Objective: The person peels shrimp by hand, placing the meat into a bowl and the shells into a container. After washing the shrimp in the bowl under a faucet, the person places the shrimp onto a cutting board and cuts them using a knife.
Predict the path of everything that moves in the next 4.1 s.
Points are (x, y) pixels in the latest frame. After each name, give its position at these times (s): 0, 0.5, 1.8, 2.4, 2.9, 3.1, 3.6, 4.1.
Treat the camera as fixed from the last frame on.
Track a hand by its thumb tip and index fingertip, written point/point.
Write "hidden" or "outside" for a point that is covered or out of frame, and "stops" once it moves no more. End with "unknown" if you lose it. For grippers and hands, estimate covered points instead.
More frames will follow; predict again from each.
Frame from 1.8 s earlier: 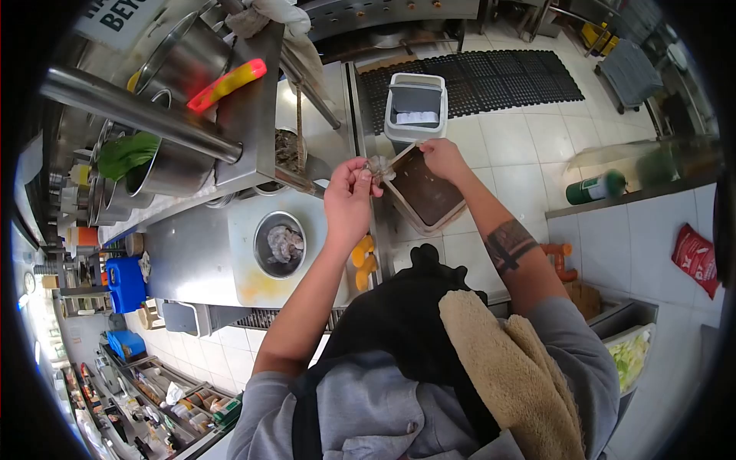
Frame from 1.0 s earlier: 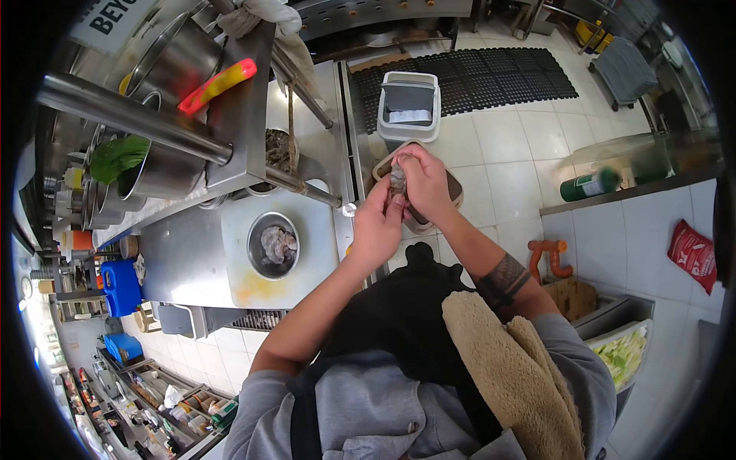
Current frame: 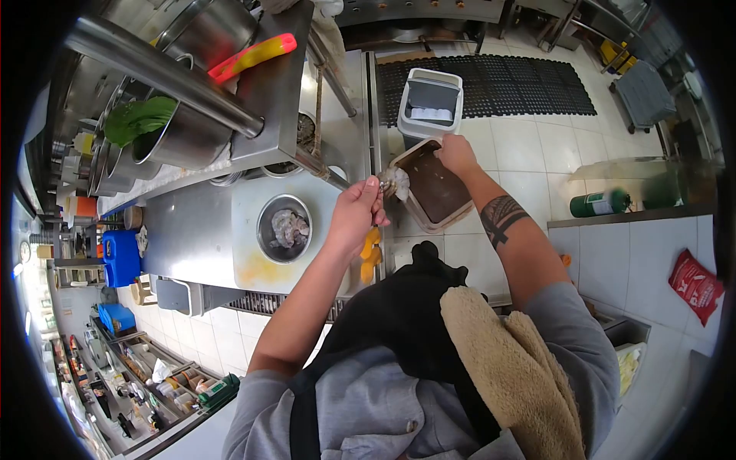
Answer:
raw shrimp: (396, 182) (410, 179) (458, 184) (461, 180) hidden hidden hidden hidden
left hand: (375, 176)/(379, 191) (395, 159)/(396, 178) (411, 161)/(412, 178) (462, 175)/(453, 191) (270, 233)/(261, 233) (270, 187)/(262, 178) (304, 135)/(305, 124) (333, 242)/(325, 207)
right hand: (438, 144)/(444, 140) (423, 157)/(410, 164) (469, 179)/(462, 171) (467, 172)/(461, 168) (440, 143)/(458, 148) (441, 151)/(459, 145) (427, 215)/(435, 211) (334, 221)/(341, 218)

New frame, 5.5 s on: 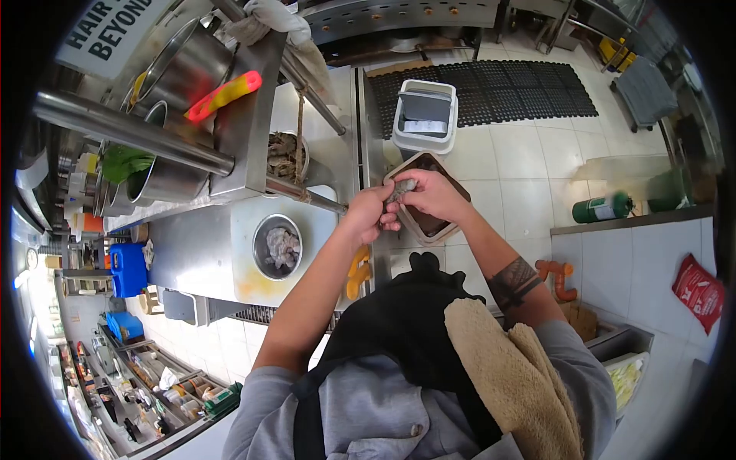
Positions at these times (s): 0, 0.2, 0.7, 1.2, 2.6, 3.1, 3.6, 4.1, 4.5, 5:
raw shrimp: (401, 189) (409, 184) (403, 190) (394, 182) (428, 192) (465, 170) (361, 222) hidden hidden hidden
left hand: (390, 177)/(397, 193) (398, 173)/(405, 194) (397, 181)/(403, 201) (382, 184)/(387, 193) (421, 190)/(415, 213) (421, 163)/(408, 176) (348, 221)/(352, 219) (259, 189)/(257, 178) (276, 166)/(276, 158) (292, 230)/(295, 220)
right hand: (401, 194)/(394, 183) (405, 188)/(399, 178) (403, 173)/(400, 176) (413, 165)/(417, 167) (433, 179)/(427, 186) (479, 163)/(474, 170) (444, 159)/(447, 159) (409, 172)/(410, 172) (411, 221)/(410, 219) (309, 233)/(308, 210)

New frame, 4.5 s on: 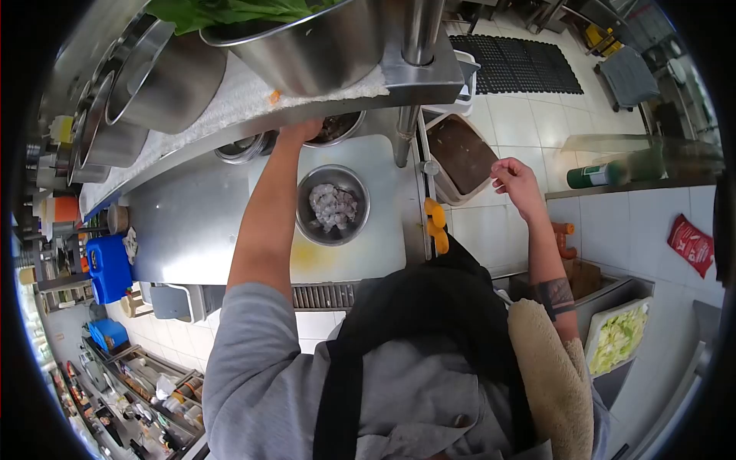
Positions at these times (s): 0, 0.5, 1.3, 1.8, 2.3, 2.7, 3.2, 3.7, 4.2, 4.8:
raw shrimp: hidden (419, 167) (469, 152) (493, 146) (498, 154) (494, 156) (489, 157) (472, 162) (495, 145) (530, 140)
left hand: (322, 111)/(318, 104) (410, 166)/(402, 158) (474, 158)/(465, 159) (488, 131)/(491, 146) (492, 144)/(500, 162) (493, 145)/(482, 151) (485, 151)/(474, 145) (457, 159)/(461, 173) (484, 134)/(480, 156) (484, 117)/(475, 137)
right hand: (497, 167)/(493, 166) (450, 165)/(451, 139) (476, 154)/(480, 155) (499, 153)/(485, 139) (497, 154)/(490, 148) (490, 137)/(486, 140) (487, 123)/(482, 131) (463, 139)/(463, 140) (498, 140)/(486, 140) (541, 137)/(532, 136)

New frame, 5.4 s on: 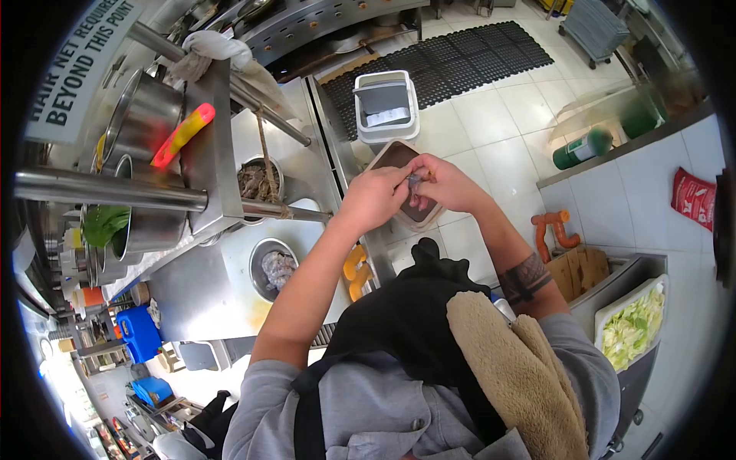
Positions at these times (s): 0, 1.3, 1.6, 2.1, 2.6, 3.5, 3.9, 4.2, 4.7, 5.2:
raw shrimp: (414, 184) (412, 173) (402, 166) (412, 176) (422, 178) hidden hidden hidden hidden hidden
raw shrimp: hidden hidden hidden hidden hidden hidden (244, 211) (309, 261) (347, 235) (377, 214)
left hand: (405, 181)/(412, 166) (406, 164)/(410, 162) (409, 167)/(405, 160) (404, 174)/(402, 166) (389, 161)/(390, 159) (261, 197)/(252, 193) (247, 211)/(242, 208) (306, 265)/(307, 260) (374, 225)/(368, 220) (375, 214)/(367, 217)
right hand: (413, 184)/(406, 172) (423, 159)/(414, 154) (418, 160)/(412, 153) (415, 172)/(410, 167) (430, 177)/(428, 172) (332, 260)/(332, 259) (360, 261)/(358, 257) (307, 268)/(301, 245) (397, 217)/(404, 215) (398, 172)/(395, 169)

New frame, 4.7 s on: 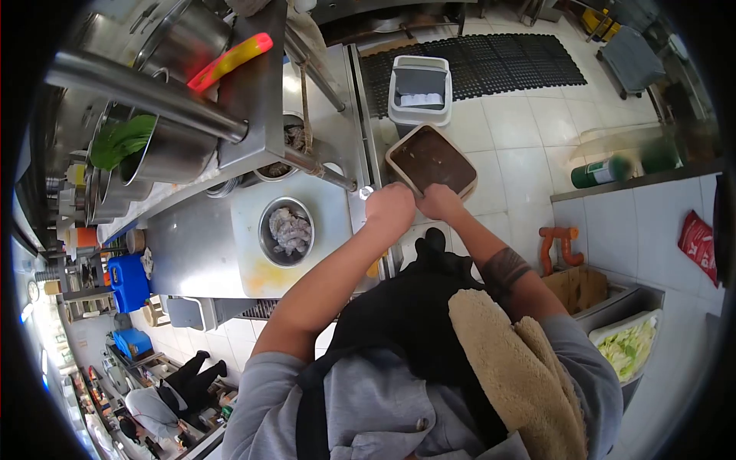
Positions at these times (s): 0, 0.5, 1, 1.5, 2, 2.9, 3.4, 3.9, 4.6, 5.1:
raw shrimp: (378, 203) (409, 189) (437, 172) (437, 185) (429, 170) (406, 180) (433, 171) (455, 169) (469, 158) (469, 162)
left hand: (402, 201)/(397, 195) (407, 188)/(398, 191) (431, 157)/(437, 183) (432, 161)/(441, 190) (421, 174)/(412, 170) (387, 174)/(389, 197) (418, 161)/(415, 185) (438, 164)/(431, 187) (438, 157)/(431, 179) (451, 148)/(441, 150)
right hand: (423, 198)/(429, 197) (430, 154)/(428, 150) (433, 173)/(427, 162) (435, 173)/(428, 170) (431, 149)/(426, 153) (431, 135)/(433, 136) (435, 168)/(425, 166) (458, 167)/(448, 165) (484, 150)/(477, 147) (480, 164)/(475, 155)

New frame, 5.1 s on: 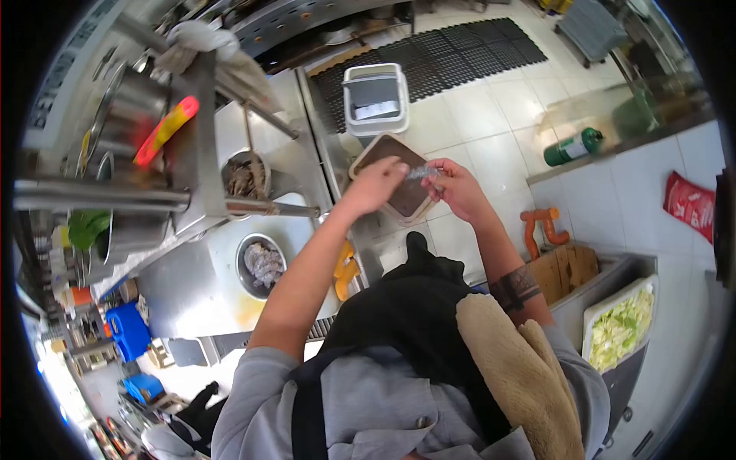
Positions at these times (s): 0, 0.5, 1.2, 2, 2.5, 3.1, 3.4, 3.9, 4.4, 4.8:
raw shrimp: (421, 172) (257, 261) hidden hidden hidden hidden hidden hidden hidden hidden
raw shrimp: hidden hidden (225, 233) (302, 218) (359, 209) (366, 195) (360, 197) (345, 193) (358, 180) (402, 172)
left hand: (399, 162)/(392, 164) (244, 266)/(248, 264) (227, 232)/(224, 224) (365, 209)/(359, 202) (356, 209)/(348, 211) (352, 191)/(364, 215) (360, 197)/(358, 206) (333, 197)/(342, 206) (347, 178)/(350, 196) (390, 168)/(386, 188)
right hand: (432, 172)/(427, 164) (370, 187)/(365, 186) (353, 222)/(349, 213) (375, 198)/(383, 195) (388, 160)/(390, 165) (359, 202)/(352, 195) (362, 181)/(358, 186) (390, 162)/(394, 160) (360, 168)/(352, 171) (402, 166)/(394, 164)

